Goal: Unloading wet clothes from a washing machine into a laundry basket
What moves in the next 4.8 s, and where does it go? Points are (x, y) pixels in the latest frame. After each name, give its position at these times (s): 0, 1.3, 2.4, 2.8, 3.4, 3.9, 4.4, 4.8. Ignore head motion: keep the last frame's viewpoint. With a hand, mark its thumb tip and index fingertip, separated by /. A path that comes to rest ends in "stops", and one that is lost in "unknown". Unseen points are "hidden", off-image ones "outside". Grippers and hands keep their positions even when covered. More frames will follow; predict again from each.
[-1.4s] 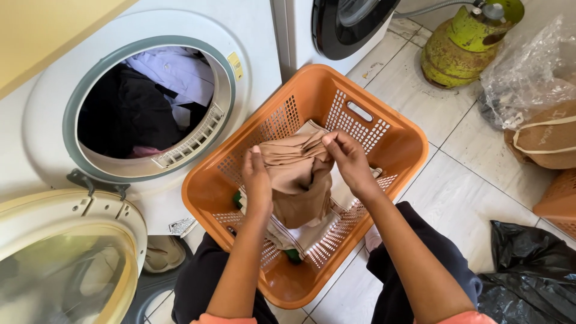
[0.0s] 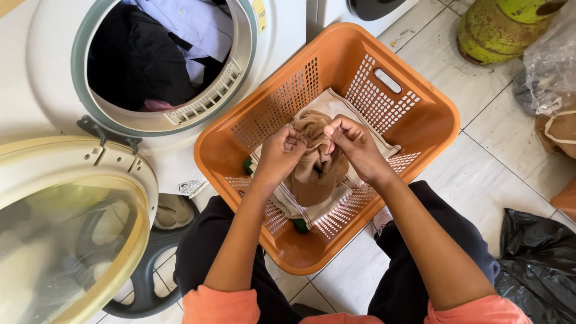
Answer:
tan printed T-shirt: (314, 157) (314, 154) (328, 141) (344, 136) (350, 137) (361, 136) (337, 146) (341, 151)
left hand: (305, 144)/(302, 142) (284, 129)/(283, 125) (309, 127)/(305, 132) (298, 173)/(291, 181) (304, 178)/(294, 168) (314, 177)/(303, 162) (325, 123)/(325, 114) (343, 159)/(318, 124)
right hand: (327, 130)/(326, 137) (349, 114)/(343, 116) (389, 95)/(385, 97) (417, 87)/(413, 90) (430, 93)/(420, 87) (428, 91)/(419, 85) (374, 95)/(371, 99) (377, 105)/(370, 102)

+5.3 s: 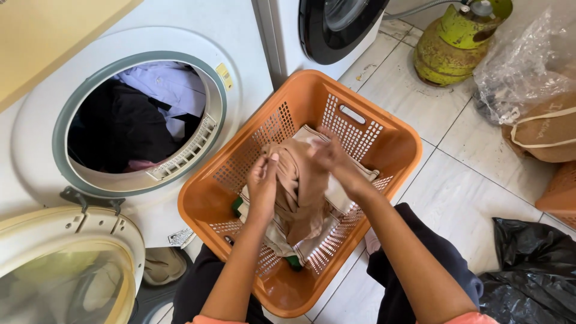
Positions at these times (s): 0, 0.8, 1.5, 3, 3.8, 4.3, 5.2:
tan printed T-shirt: (300, 184) (312, 163) (288, 180) (301, 178) (320, 162) (324, 160) (292, 188)
left hand: (275, 157)/(280, 151) (287, 164)/(290, 156) (266, 158)/(267, 161) (285, 154)/(287, 147) (313, 168)/(300, 158) (307, 170)/(303, 168) (256, 160)/(265, 155)
right hand: (305, 149)/(318, 127) (346, 125)/(339, 122) (298, 166)/(297, 171) (311, 155)/(314, 150) (333, 127)/(325, 133) (350, 123)/(340, 123) (316, 168)/(310, 164)

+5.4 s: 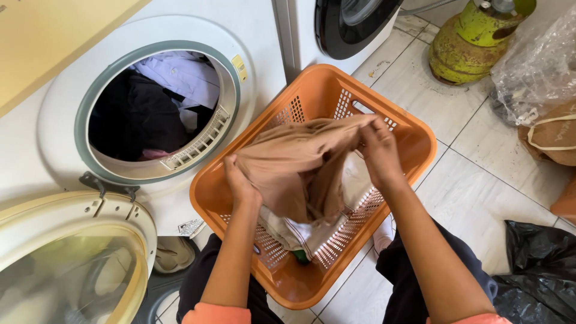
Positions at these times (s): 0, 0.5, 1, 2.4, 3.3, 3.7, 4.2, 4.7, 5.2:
tan printed T-shirt: (301, 164) (333, 162) (332, 176) (329, 176) (309, 178) (301, 183) (306, 174) (320, 184) (306, 179)
left hand: (239, 155)/(240, 150) (322, 176)/(313, 152) (299, 156)/(307, 166) (300, 161)/(309, 162) (266, 150)/(269, 150) (272, 152)/(278, 153) (264, 157)/(263, 154) (310, 168)/(312, 170) (273, 151)/(277, 145)
right hand: (362, 122)/(359, 120) (354, 124)/(349, 121) (385, 111)/(385, 101) (354, 132)/(344, 135) (330, 148)/(328, 144) (307, 170)/(308, 165) (355, 126)/(345, 122) (333, 138)/(323, 141) (329, 141)/(330, 129)

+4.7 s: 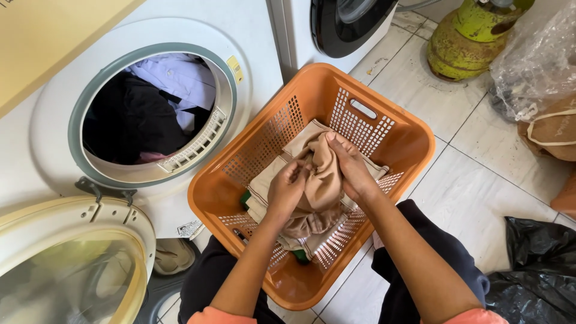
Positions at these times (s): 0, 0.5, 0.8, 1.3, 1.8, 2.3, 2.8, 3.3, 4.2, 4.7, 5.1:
tan printed T-shirt: (318, 184) (304, 179) (302, 184) (303, 188) (299, 188) (312, 188) (316, 184) (313, 180) (304, 167) (288, 169) (303, 185)
left hand: (307, 168)/(310, 170) (270, 151)/(274, 145) (281, 151)/(285, 146) (271, 148)/(277, 153) (269, 150)/(276, 152) (326, 176)/(313, 167) (290, 155)/(294, 151) (323, 177)/(307, 170) (286, 155)/(271, 140) (263, 149)/(230, 137) (300, 180)/(305, 147)
right hand: (330, 137)/(320, 140) (326, 140)/(328, 128) (306, 161)/(310, 142) (316, 150)/(312, 147) (303, 169)/(299, 165) (314, 149)/(313, 146) (329, 132)/(329, 128) (336, 127)/(333, 122) (326, 163)/(328, 126) (312, 173)/(311, 180) (309, 174)/(308, 181)

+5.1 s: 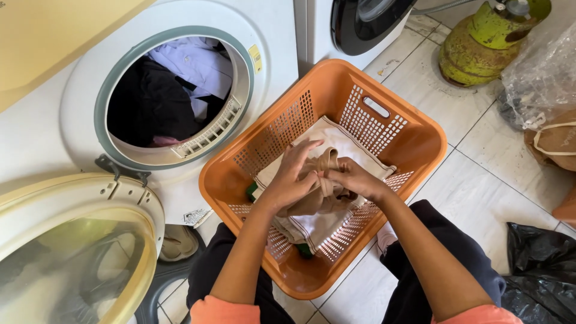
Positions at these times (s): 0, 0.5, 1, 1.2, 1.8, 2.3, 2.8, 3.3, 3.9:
tan printed T-shirt: (315, 183) (310, 191) (290, 188) (294, 180) (321, 198) (393, 108) (340, 163) (378, 81) (360, 113)
left hand: (313, 177)/(321, 144) (303, 163)/(309, 157) (278, 169)/(288, 156) (229, 161)/(233, 144) (258, 192)/(244, 196) (282, 65)/(292, 52) (233, 90)/(246, 85) (243, 14)/outside (256, 15)/outside
right hand: (322, 172)/(321, 179) (325, 182)/(321, 164) (319, 190)/(315, 173) (357, 150)/(349, 134) (408, 140)/(401, 135) (541, 66)/(520, 44) (404, 160)/(399, 133) (497, 74)/(490, 58) (479, 81)/(473, 89)

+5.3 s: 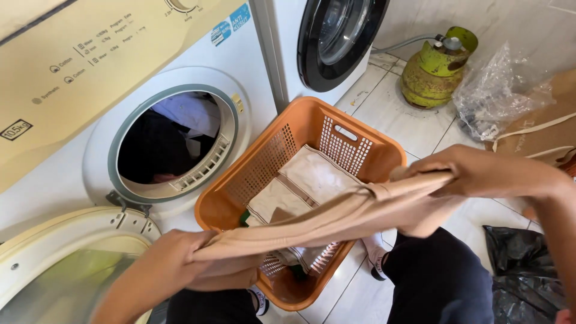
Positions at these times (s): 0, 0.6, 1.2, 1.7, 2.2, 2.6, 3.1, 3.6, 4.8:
tan printed T-shirt: (320, 225) (283, 176) (297, 203) (298, 214) (292, 193) (283, 170) (268, 179) (262, 174) (295, 207)
left hand: (209, 263)/(216, 252) (216, 174)/(214, 167) (265, 211)/(257, 209) (248, 211)/(247, 217) (243, 182)/(246, 184) (211, 154)/(214, 152) (173, 137)/(177, 139) (169, 149)/(170, 154) (278, 252)/(272, 255)
right hand: (438, 199)/(406, 178) (359, 114)/(343, 104) (336, 180)/(330, 167) (322, 174)/(324, 173) (334, 161)/(334, 166) (350, 172)/(344, 173) (350, 161)/(344, 158) (360, 145)/(361, 144) (367, 185)/(362, 181)

